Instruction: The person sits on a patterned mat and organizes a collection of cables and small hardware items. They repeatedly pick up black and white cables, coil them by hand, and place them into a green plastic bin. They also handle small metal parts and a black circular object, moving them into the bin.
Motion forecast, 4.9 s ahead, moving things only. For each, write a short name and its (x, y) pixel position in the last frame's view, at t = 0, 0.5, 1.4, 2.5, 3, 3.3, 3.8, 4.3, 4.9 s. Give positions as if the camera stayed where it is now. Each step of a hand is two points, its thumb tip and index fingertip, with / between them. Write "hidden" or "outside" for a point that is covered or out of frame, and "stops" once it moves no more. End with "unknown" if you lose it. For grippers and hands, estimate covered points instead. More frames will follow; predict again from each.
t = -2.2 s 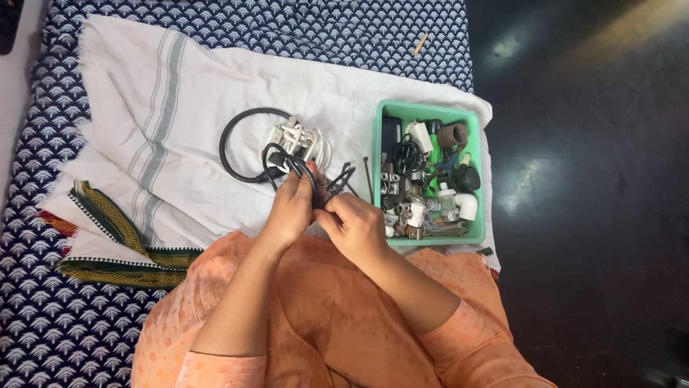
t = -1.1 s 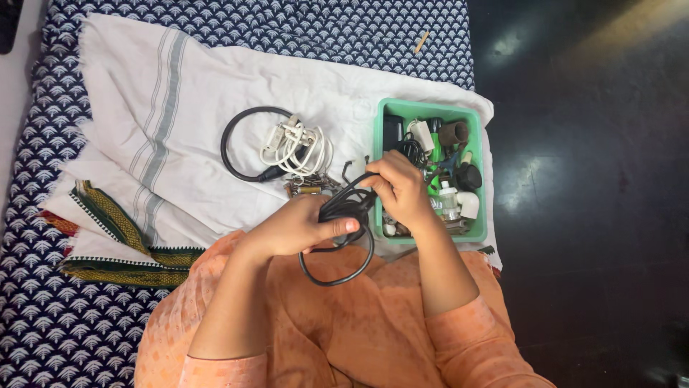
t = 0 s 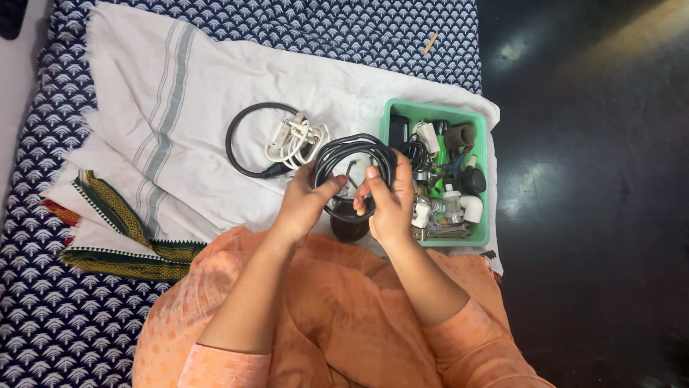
coiled black power cable: (353, 172) (350, 170) (351, 163) (349, 164) (348, 169) (356, 161) (431, 150) (440, 159) (441, 171)
left hand: (342, 178)/(333, 166) (336, 176)/(337, 175) (340, 171)/(301, 145) (340, 176)/(348, 192) (344, 179)/(337, 168) (353, 192)/(327, 156) (338, 180)/(324, 159) (329, 174)/(315, 151) (318, 169)/(310, 152)
right hand: (370, 169)/(379, 152) (364, 167)/(375, 152) (371, 163)/(380, 159) (378, 163)/(363, 178) (364, 166)/(359, 170) (375, 155)/(376, 159) (444, 144)/(439, 150) (467, 158)/(481, 156) (481, 164)/(484, 156)

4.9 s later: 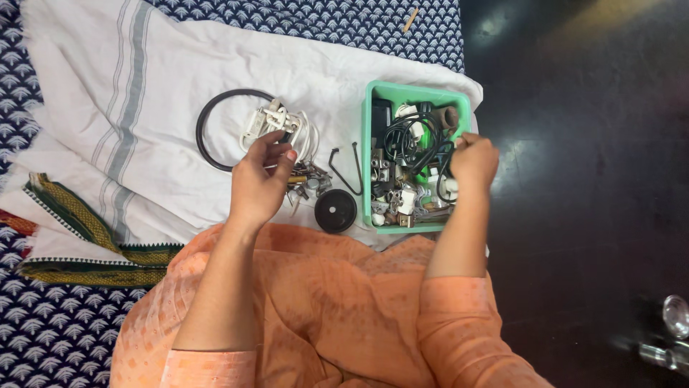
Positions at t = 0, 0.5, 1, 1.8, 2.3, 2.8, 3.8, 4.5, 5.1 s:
coiled white cable: (289, 130) (289, 130) (289, 130) (265, 114) (327, 182) (331, 166) (326, 157) (327, 156) (331, 159)
left hand: (290, 152)/(280, 133) (243, 134)/(236, 124) (269, 157)/(251, 134) (275, 114)/(257, 95) (295, 151)/(301, 160) (322, 159)/(320, 146) (331, 165)/(318, 148) (318, 159)/(280, 120) (326, 155)/(311, 144)
right hand: (460, 139)/(463, 130) (329, 187)/(323, 184) (331, 183)/(328, 165) (382, 202)/(383, 188) (357, 169)/(347, 156) (360, 166)/(346, 150) (351, 164)/(342, 152) (346, 169)/(343, 153) (359, 160)/(352, 144)

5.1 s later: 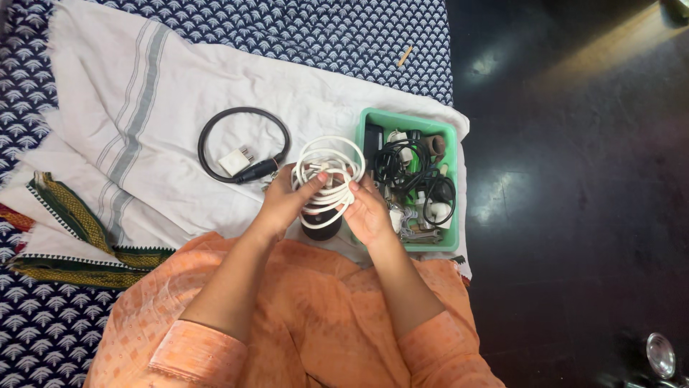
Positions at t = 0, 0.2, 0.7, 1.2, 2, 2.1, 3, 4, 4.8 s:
coiled black power cable: (407, 170) (407, 170) (407, 170) (407, 170) (416, 186) (416, 187) (418, 176) stops
coiled white cable: (328, 180) (329, 177) (334, 176) (408, 138) (397, 146) stops
black cable lock with orange tip: (243, 145) (243, 145) (243, 145) (243, 145) (243, 145) (243, 145) (303, 147) (350, 146) (352, 210)
left hand: (324, 176)/(310, 166) (324, 180)/(314, 166) (321, 175)/(308, 158) (317, 172)/(295, 155) (237, 155)/(227, 141) (248, 172)/(239, 155) (297, 173)/(298, 148) (327, 194)/(344, 175) (354, 213)/(327, 201)
right hand: (354, 184)/(349, 168) (349, 186)/(348, 166) (344, 191)/(346, 165) (410, 155)/(412, 147) (425, 192)/(435, 192) (425, 192)/(435, 191) (353, 183)/(387, 139) (356, 209)/(360, 195) (385, 187)/(400, 209)

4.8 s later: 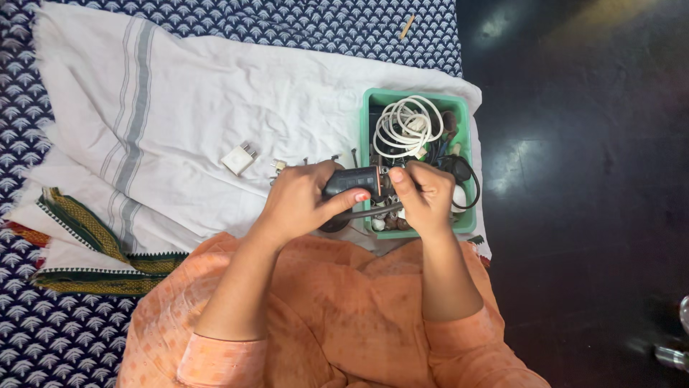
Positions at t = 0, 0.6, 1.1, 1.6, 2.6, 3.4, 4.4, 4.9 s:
black cable lock with orange tip: (361, 196) (363, 188) (327, 203) (332, 204) (335, 208) (342, 210) (453, 128) (480, 126)
left hand: (363, 199)/(335, 187) (253, 137)/(293, 166) (257, 140)/(268, 184) (276, 150)/(278, 189) (316, 172)/(310, 189) (323, 181)/(314, 196) (312, 156)/(300, 149) (315, 165)/(304, 154)
right hand: (394, 168)/(411, 191) (488, 149)/(453, 170) (405, 165)/(393, 186) (387, 174)/(385, 195) (348, 192)/(366, 215) (362, 187)/(368, 213) (515, 145)/(496, 163) (514, 149)/(511, 162)

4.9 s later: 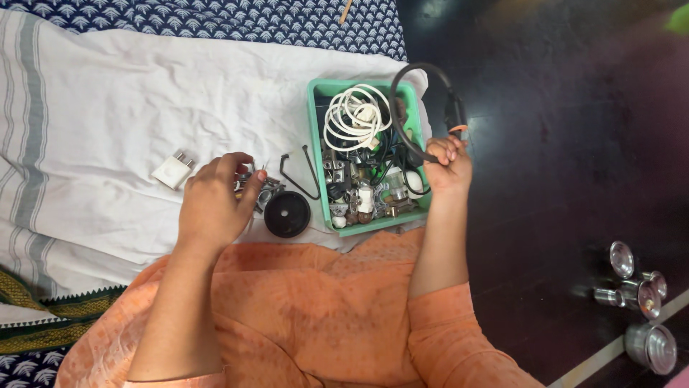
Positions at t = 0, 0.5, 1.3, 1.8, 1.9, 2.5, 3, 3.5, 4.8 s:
black cable lock with orange tip: (426, 113) (400, 127) (388, 129) (383, 132) stops
white plug adapter: (172, 171) (172, 171) (172, 171) (181, 168) (200, 166) (348, 224) stops
round black lid: (286, 214) (286, 214) (286, 214) (286, 214) (286, 214) (286, 214) (291, 217) (263, 182) (262, 164)
left hand: (260, 173)/(247, 162) (239, 165)/(223, 158) (162, 167)/(138, 158) (201, 180)/(170, 161) (219, 173)/(195, 148) (283, 210)/(265, 194) (276, 213)/(268, 215) (241, 178)/(233, 185) (248, 164)/(236, 174)
right hand: (461, 133)/(460, 146) (420, 134)/(413, 148) (366, 143)/(380, 109) (282, 220)/(260, 190) (275, 208)/(269, 174) (340, 150)/(341, 136) (308, 186)/(307, 188) (331, 164)/(339, 163) (287, 166)/(296, 137)

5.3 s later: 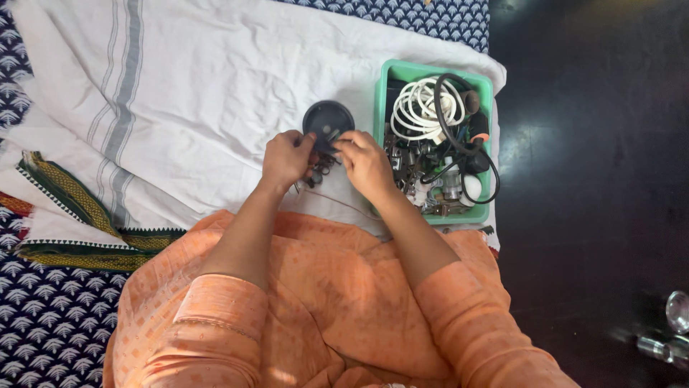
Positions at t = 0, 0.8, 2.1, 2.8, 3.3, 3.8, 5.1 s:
small square metal bracket: (335, 135) (345, 125) stops
small brass cylinder: (301, 163) (301, 163) (326, 138) (350, 114) stops
left hand: (312, 132)/(311, 150) (294, 158)/(289, 148) (325, 144)/(318, 148) (290, 146)/(278, 129) (294, 141)/(286, 139) (294, 156)/(286, 146) (294, 162)/(274, 144)
right hand: (339, 155)/(336, 143) (315, 176)/(321, 170) (323, 162)/(328, 145) (334, 156)/(329, 139) (324, 174)/(330, 165) (361, 134)/(363, 110) (334, 173)/(334, 156)

